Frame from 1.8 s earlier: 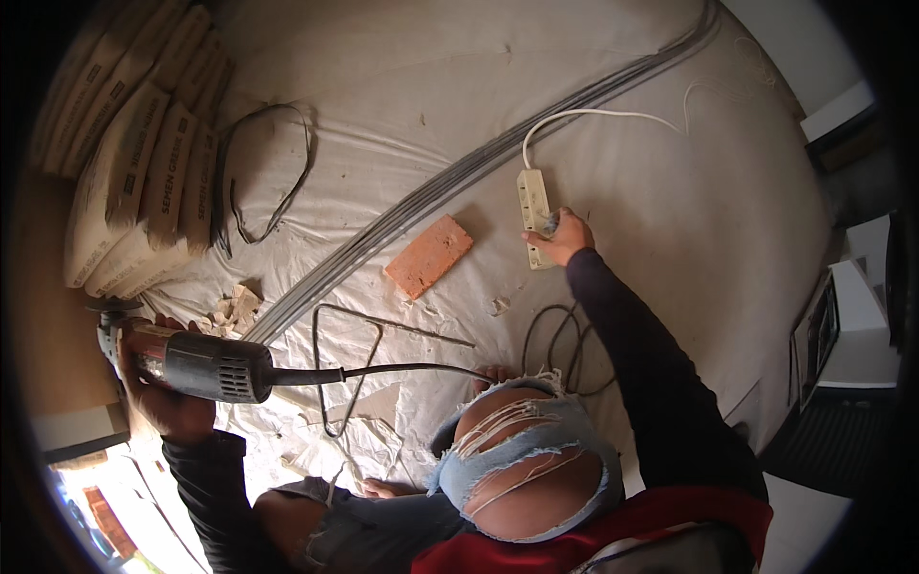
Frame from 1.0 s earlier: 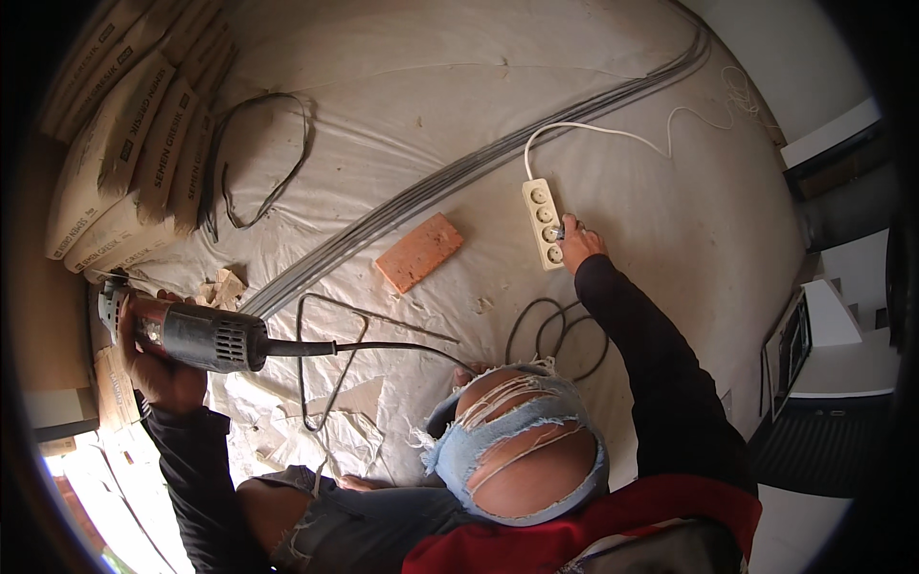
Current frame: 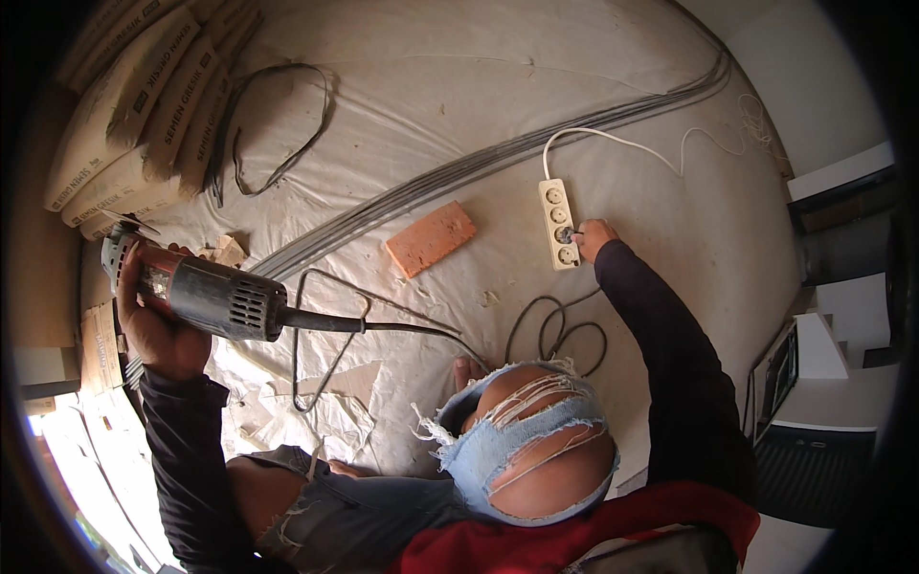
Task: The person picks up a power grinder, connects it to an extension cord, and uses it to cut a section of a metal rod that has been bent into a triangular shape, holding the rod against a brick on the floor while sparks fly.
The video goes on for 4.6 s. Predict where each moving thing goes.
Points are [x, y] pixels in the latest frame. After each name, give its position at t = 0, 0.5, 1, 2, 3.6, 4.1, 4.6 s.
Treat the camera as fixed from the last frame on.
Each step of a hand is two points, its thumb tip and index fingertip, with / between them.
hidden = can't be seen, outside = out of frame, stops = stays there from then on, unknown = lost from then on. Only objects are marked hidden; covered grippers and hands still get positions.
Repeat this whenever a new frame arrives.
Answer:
red and black angle grinder: [189, 284] [190, 285] [196, 284] [216, 276] [403, 175] [516, 166] [543, 193]
white power strip: [560, 224] [576, 224] [590, 226] [589, 230] [601, 222] stops
black power plug with cord: [567, 235] [582, 236] [599, 238] [606, 240] [614, 237] stops
left hand: [133, 258]/[144, 242] [137, 255]/[149, 240] [146, 250]/[157, 232] [170, 239]/[182, 224] [435, 164]/[406, 164] [548, 258]/[469, 178] [564, 278]/[502, 213]
right hand: [576, 236]/[585, 239] [592, 229]/[592, 229] [606, 240]/[613, 239] [610, 244]/[618, 246] [463, 179]/[433, 176] [580, 142]/[516, 123] [594, 180]/[537, 165]

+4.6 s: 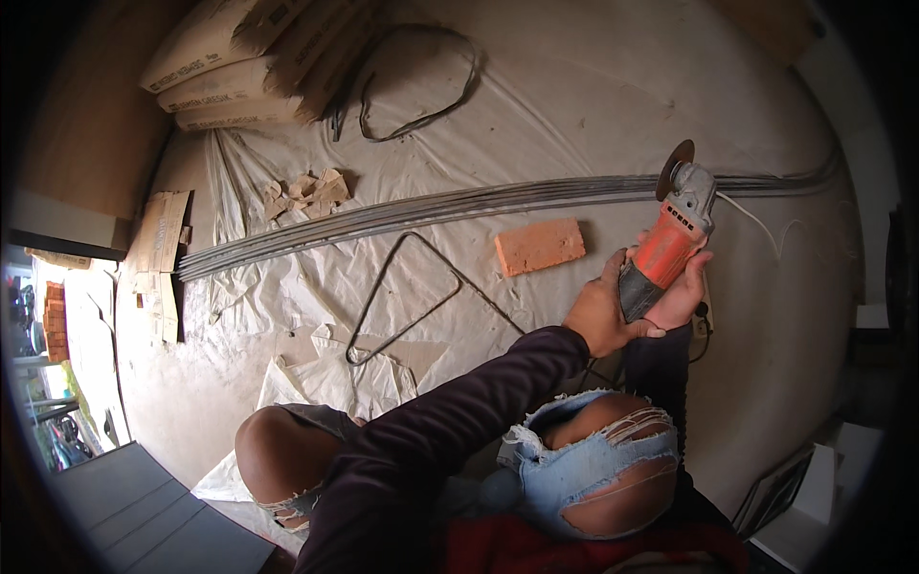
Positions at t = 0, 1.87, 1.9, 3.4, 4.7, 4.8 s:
red and black angle grinder: [666, 248] [697, 290] [700, 291] [656, 277] [639, 259] [640, 258]
metal rod bent into a triangle: [409, 290] [644, 161] [631, 164] [544, 200] [568, 190] [567, 189]
left hand: [655, 335]/[621, 251] [609, 195]/[591, 196] [613, 204]/[599, 198] [494, 175]/[525, 148] [511, 171]/[544, 144] [511, 171]/[542, 144]
right hand: [716, 255]/[670, 219] [703, 296]/[691, 262] [704, 297]/[693, 263] [651, 301]/[643, 281] [634, 280]/[627, 261] [634, 280]/[627, 260]

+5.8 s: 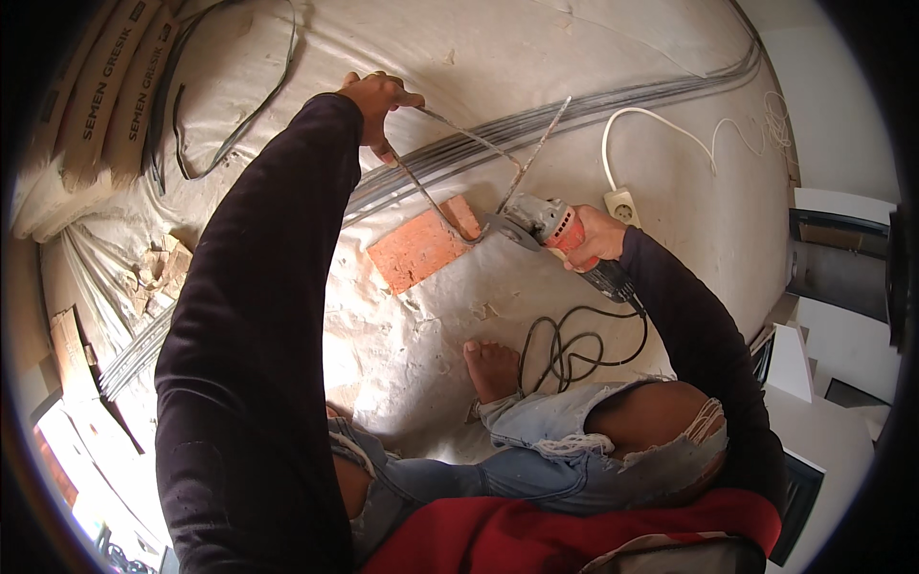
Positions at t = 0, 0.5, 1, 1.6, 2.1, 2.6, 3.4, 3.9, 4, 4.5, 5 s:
red and black angle grinder: [570, 235] [570, 235] [570, 235] [603, 236] [588, 239] [594, 257] [599, 264] [556, 255] [552, 252] [557, 248] [548, 248]
metal rod bent into a triangle: [461, 168] [463, 168] [461, 169] [432, 217] [465, 227] [464, 228] [491, 264] [485, 269] stops
left hand: [385, 161]/[420, 107] [384, 160]/[421, 106] [383, 164]/[419, 109] [370, 272]/[337, 219] [508, 300]/[467, 307] [475, 301]/[449, 306] [409, 240]/[391, 251] [386, 249]/[362, 257] [387, 251]/[359, 255] [380, 266]/[359, 276] [386, 263]/[361, 277]
right hand: [569, 265]/[558, 238] [569, 265]/[556, 237] [570, 265]/[557, 236] [595, 249]/[584, 223] [581, 243]/[574, 217] [585, 267]/[580, 239] [589, 273]/[586, 241] [547, 271]/[540, 246] [545, 269]/[537, 244] [550, 266]/[541, 235] [542, 268]/[531, 237]

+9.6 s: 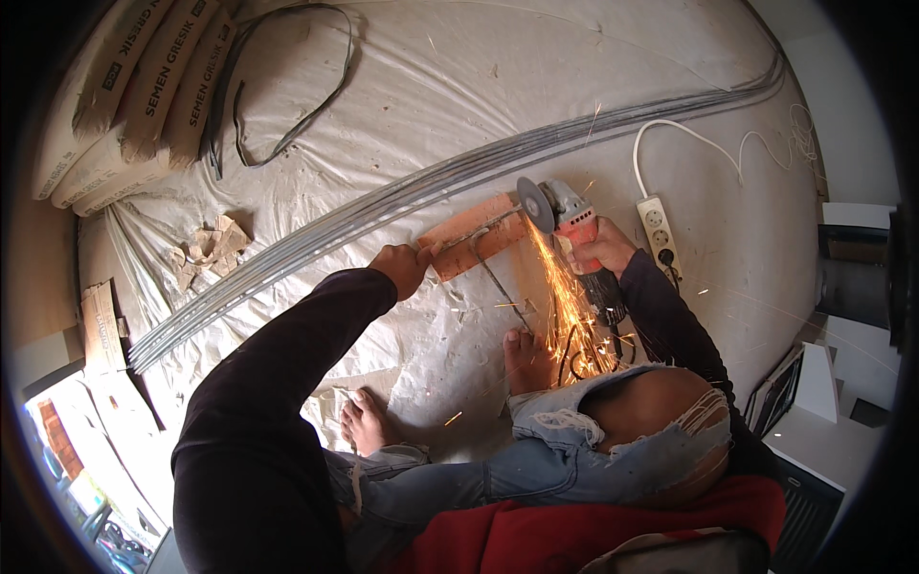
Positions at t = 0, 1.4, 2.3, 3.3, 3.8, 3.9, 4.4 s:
left hand: [436, 252]/[410, 268] [440, 254]/[421, 262] [437, 256]/[432, 253] [434, 256]/[430, 254] [438, 256]/[422, 259] [439, 254]/[420, 260] [438, 262]/[426, 255]

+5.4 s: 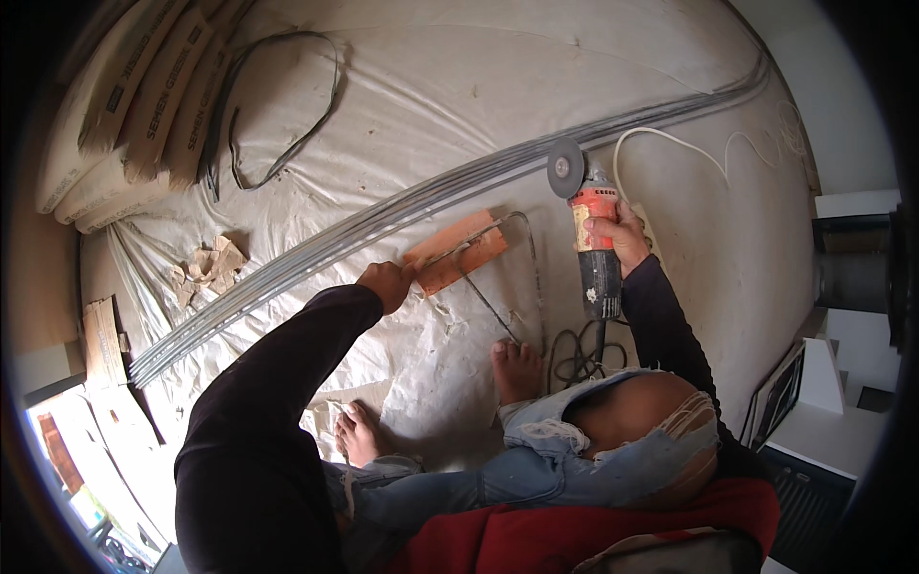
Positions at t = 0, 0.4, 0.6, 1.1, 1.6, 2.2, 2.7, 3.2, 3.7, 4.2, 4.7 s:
red and black angle grinder: [596, 224] [602, 232] [591, 231] [575, 218] [573, 223] [572, 225] [588, 219] stops
metal rod bent into a triangle: [505, 273] [506, 270] [501, 271] [492, 277] [480, 271] [511, 280] [421, 241] [407, 203] [443, 178] [421, 222] [446, 303]
left hand: [411, 276]/[412, 268] [401, 280]/[407, 265] [403, 277]/[399, 270] [400, 274]/[380, 299] [383, 292]/[362, 325] [438, 348]/[428, 390] [510, 307]/[506, 332] [389, 209]/[355, 196] [366, 213]/[371, 244] [370, 260]/[359, 266] [402, 322]/[399, 351]
right hand: [589, 225]/[593, 203] [617, 224]/[584, 213] [602, 229]/[575, 222] [577, 226]/[564, 221] [577, 234]/[571, 223] [581, 241]/[581, 223] [588, 236]/[553, 266] [541, 247]/[530, 264] [586, 238]/[585, 259] [553, 221]/[563, 248] [544, 308]/[556, 333]

